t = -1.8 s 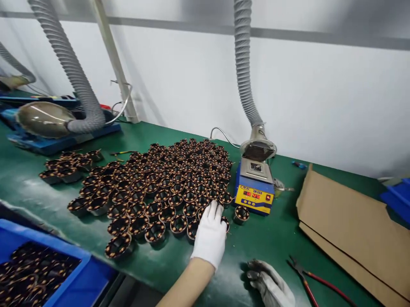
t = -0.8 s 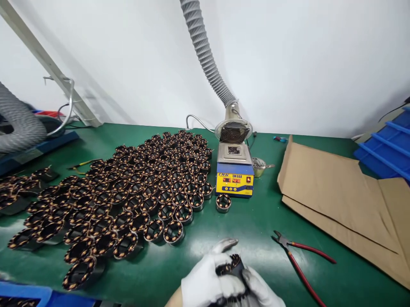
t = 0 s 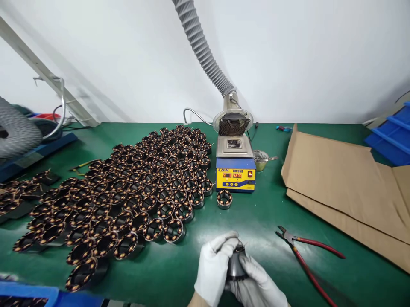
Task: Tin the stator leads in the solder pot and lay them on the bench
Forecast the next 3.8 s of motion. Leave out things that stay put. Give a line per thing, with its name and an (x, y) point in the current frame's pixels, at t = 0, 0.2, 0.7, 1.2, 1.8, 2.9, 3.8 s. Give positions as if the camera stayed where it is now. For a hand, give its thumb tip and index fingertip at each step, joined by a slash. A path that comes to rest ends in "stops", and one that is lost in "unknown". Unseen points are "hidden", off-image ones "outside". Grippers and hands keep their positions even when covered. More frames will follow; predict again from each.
copper-wound ring stator: (236, 263) (242, 264) (242, 268) (238, 269) (231, 269) stops
left hand: (233, 241)/(236, 236) (212, 226)/(213, 221) (223, 231)/(223, 233) (212, 236)/(213, 224) (222, 247)/(224, 248) (229, 239)/(225, 240) (216, 241)/(217, 239)
right hand: (242, 258)/(232, 251) (250, 255)/(228, 254) (251, 255)/(229, 262) (228, 280)/(231, 252) (219, 276)/(229, 270) (218, 275)/(230, 273) (219, 277)/(227, 252)

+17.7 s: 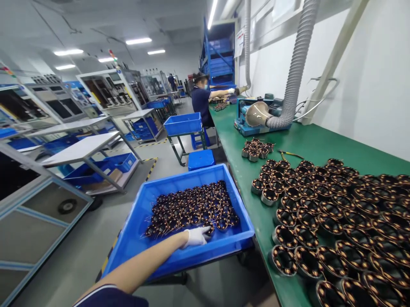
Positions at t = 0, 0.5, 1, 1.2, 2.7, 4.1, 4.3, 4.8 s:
copper-wound ring stator: (283, 261) (283, 261) outside hidden hidden hidden hidden hidden
left hand: (208, 247)/(213, 230) (248, 236)/(248, 225) outside unknown

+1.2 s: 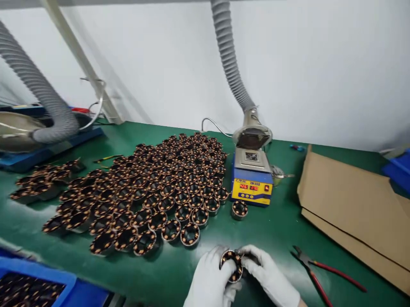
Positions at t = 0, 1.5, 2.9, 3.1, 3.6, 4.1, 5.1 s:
copper-wound ring stator: (231, 266) (257, 267) (263, 268) (263, 271) (255, 273) (246, 267) (247, 269)
left hand: (232, 281)/(236, 262) (257, 286)/(252, 244) unknown
right hand: (240, 257)/(237, 257) (265, 258)/(248, 257) (270, 253)/(250, 256) (268, 257)/(249, 259) (260, 265)/(245, 256) (230, 275)/(241, 259) (230, 278)/(240, 257)

